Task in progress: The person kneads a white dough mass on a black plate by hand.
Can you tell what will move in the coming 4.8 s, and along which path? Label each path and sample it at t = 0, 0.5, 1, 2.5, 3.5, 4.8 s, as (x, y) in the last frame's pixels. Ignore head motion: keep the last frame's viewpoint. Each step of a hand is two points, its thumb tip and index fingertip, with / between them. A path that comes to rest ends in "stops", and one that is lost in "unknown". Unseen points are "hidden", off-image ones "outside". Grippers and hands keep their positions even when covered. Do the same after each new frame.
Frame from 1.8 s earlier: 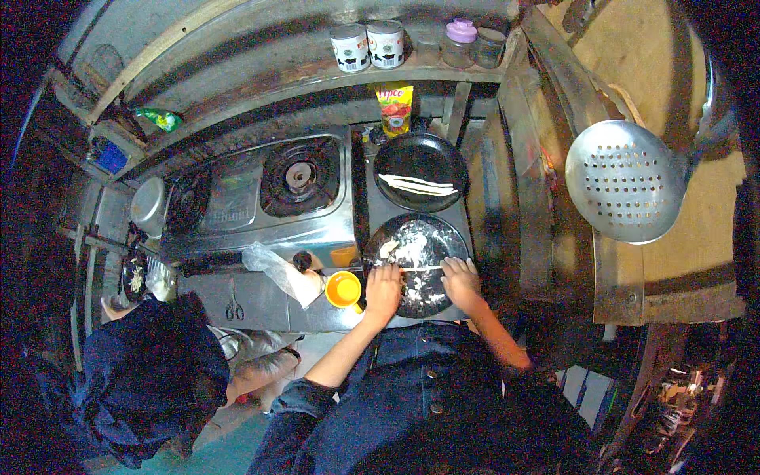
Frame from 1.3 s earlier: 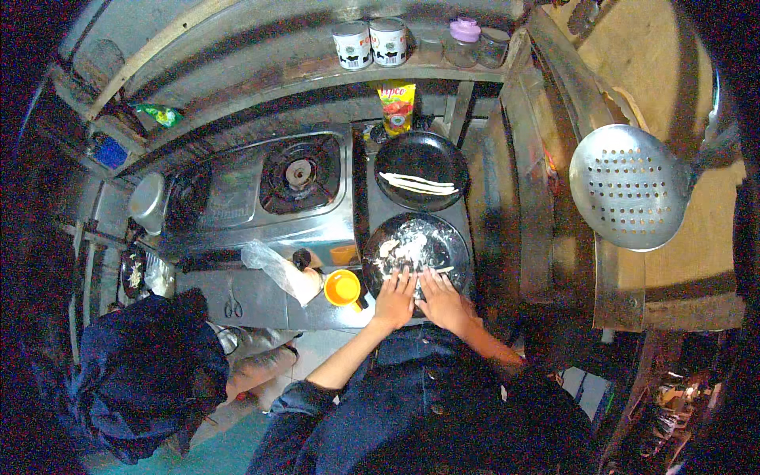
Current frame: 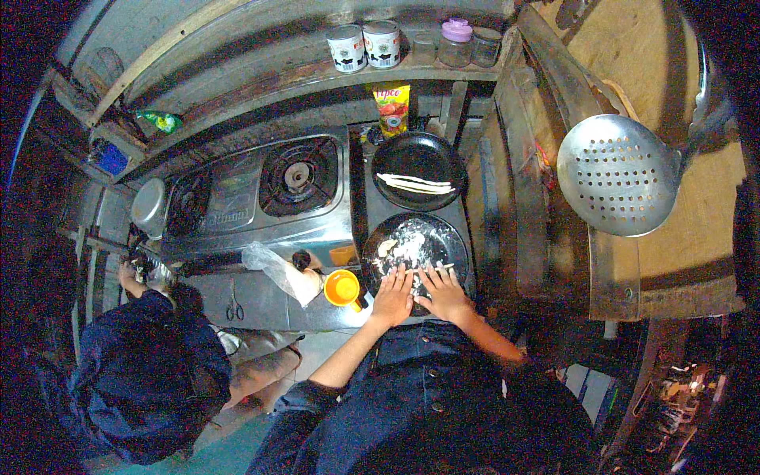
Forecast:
thin white dough strand: (416, 271) (416, 274) (416, 270) (418, 255) (418, 275) (417, 275)
left hand: (410, 296)/(410, 270) (410, 299)/(413, 274) (410, 292)/(413, 267) (415, 274)/(411, 249) (417, 299)/(413, 273) (411, 290)/(403, 264)
right hand: (418, 298)/(422, 268) (418, 301)/(420, 270) (419, 295)/(420, 264) (414, 285)/(416, 248) (419, 314)/(424, 272) (418, 302)/(428, 260)

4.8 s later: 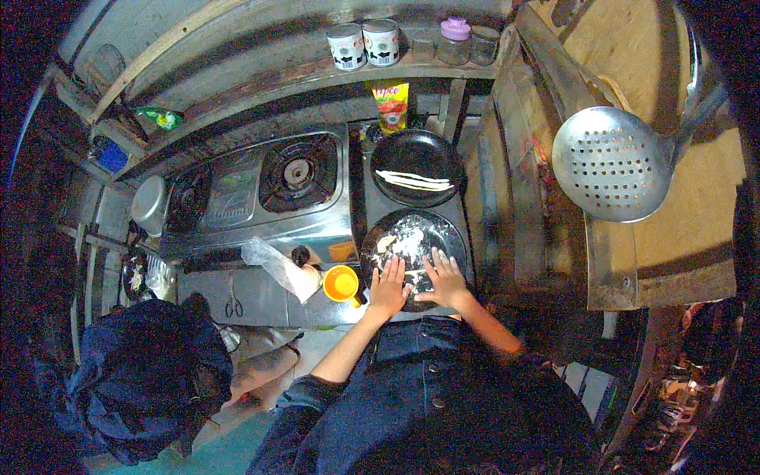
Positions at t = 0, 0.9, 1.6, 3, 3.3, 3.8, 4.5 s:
right hand: (417, 299)/(427, 258) (434, 276)/(435, 256) (422, 300)/(431, 266) (422, 282)/(444, 239) (428, 283)/(436, 252) (420, 282)/(428, 252) (425, 289)/(431, 255)

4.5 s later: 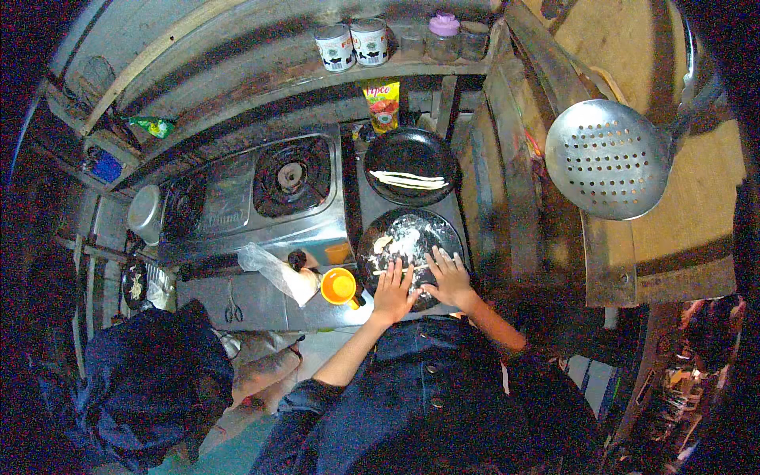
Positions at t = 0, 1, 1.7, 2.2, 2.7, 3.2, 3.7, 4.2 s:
left hand: (420, 290)/(411, 265) (415, 272)/(404, 246) (415, 276)/(406, 250) (416, 276)/(406, 250) (416, 297)/(410, 273) (412, 291)/(410, 268) (413, 276)/(409, 252) (410, 271)/(405, 246)
right hand: (423, 288)/(428, 254) (419, 265)/(428, 233) (417, 271)/(429, 238) (416, 282)/(434, 242) (423, 306)/(438, 260) (421, 297)/(436, 253) (418, 282)/(431, 241) (414, 275)/(428, 233)

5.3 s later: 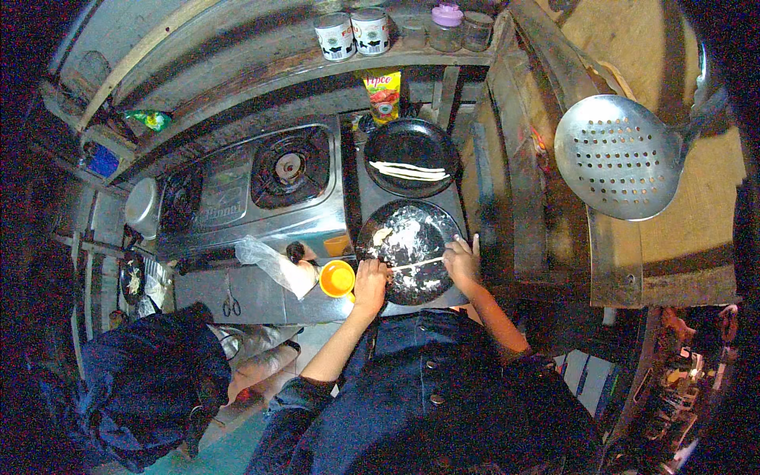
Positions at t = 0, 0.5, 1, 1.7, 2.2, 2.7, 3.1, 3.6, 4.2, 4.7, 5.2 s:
left hand: (385, 277)/(383, 265) (411, 283)/(405, 259) (415, 274)/(407, 247) (416, 288)/(409, 263) (413, 275)/(404, 249) (412, 269)/(404, 243) (411, 290)/(407, 265) (409, 279)/(401, 251) (401, 265)/(399, 254) (407, 263)/(405, 258) (409, 265)/(407, 256)
right hand: (446, 260)/(447, 259) (429, 274)/(429, 251) (416, 272)/(421, 241) (418, 295)/(433, 256) (416, 281)/(431, 239) (414, 278)/(428, 235) (421, 301)/(435, 256) (421, 285)/(433, 243) (421, 264)/(421, 254) stops

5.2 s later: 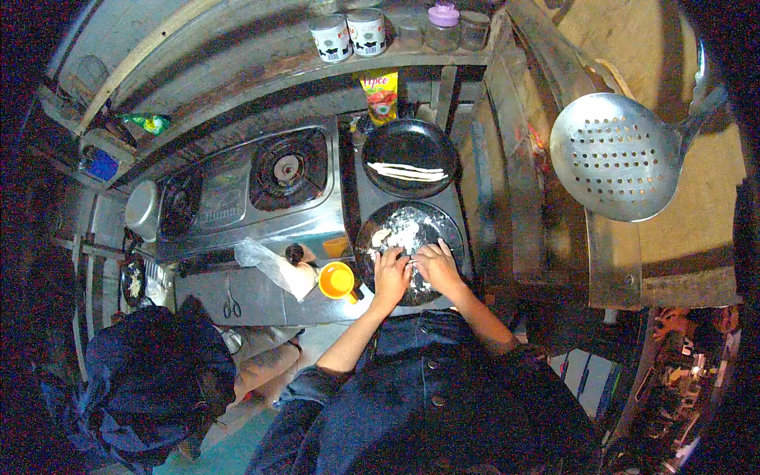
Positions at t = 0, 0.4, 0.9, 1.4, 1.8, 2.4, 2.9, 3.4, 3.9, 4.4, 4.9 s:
left hand: (409, 266)/(407, 257) (429, 271)/(414, 243) (419, 279)/(407, 251) (418, 285)/(410, 255) (419, 287)/(410, 254) (420, 281)/(412, 254) (419, 280)/(410, 253) (413, 280)/(401, 253) stops
right hand: (419, 265)/(416, 256) (435, 266)/(435, 241) (433, 270)/(435, 245) (416, 280)/(417, 253) (416, 280)/(418, 252) (419, 278)/(420, 252) (418, 276)/(420, 250) (415, 273)/(423, 244) stops

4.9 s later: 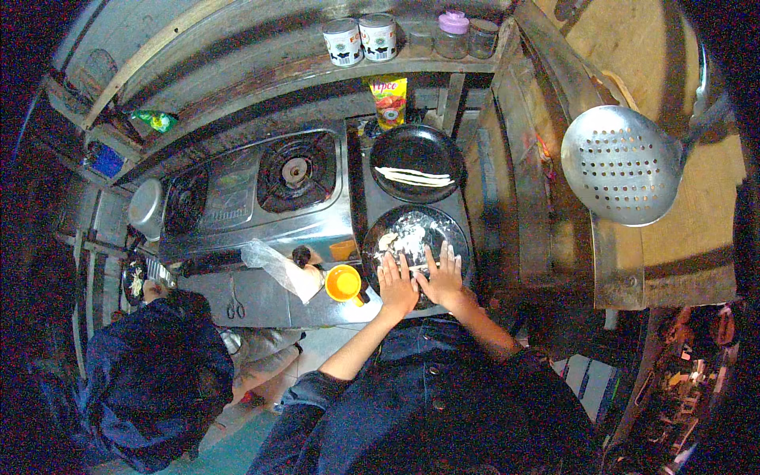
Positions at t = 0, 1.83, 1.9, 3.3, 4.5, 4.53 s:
right hand: (417, 274)/(430, 246) (420, 278)/(431, 251) (418, 273)/(429, 246) (422, 287)/(422, 260) (427, 271)/(427, 264) (427, 271)/(427, 265)

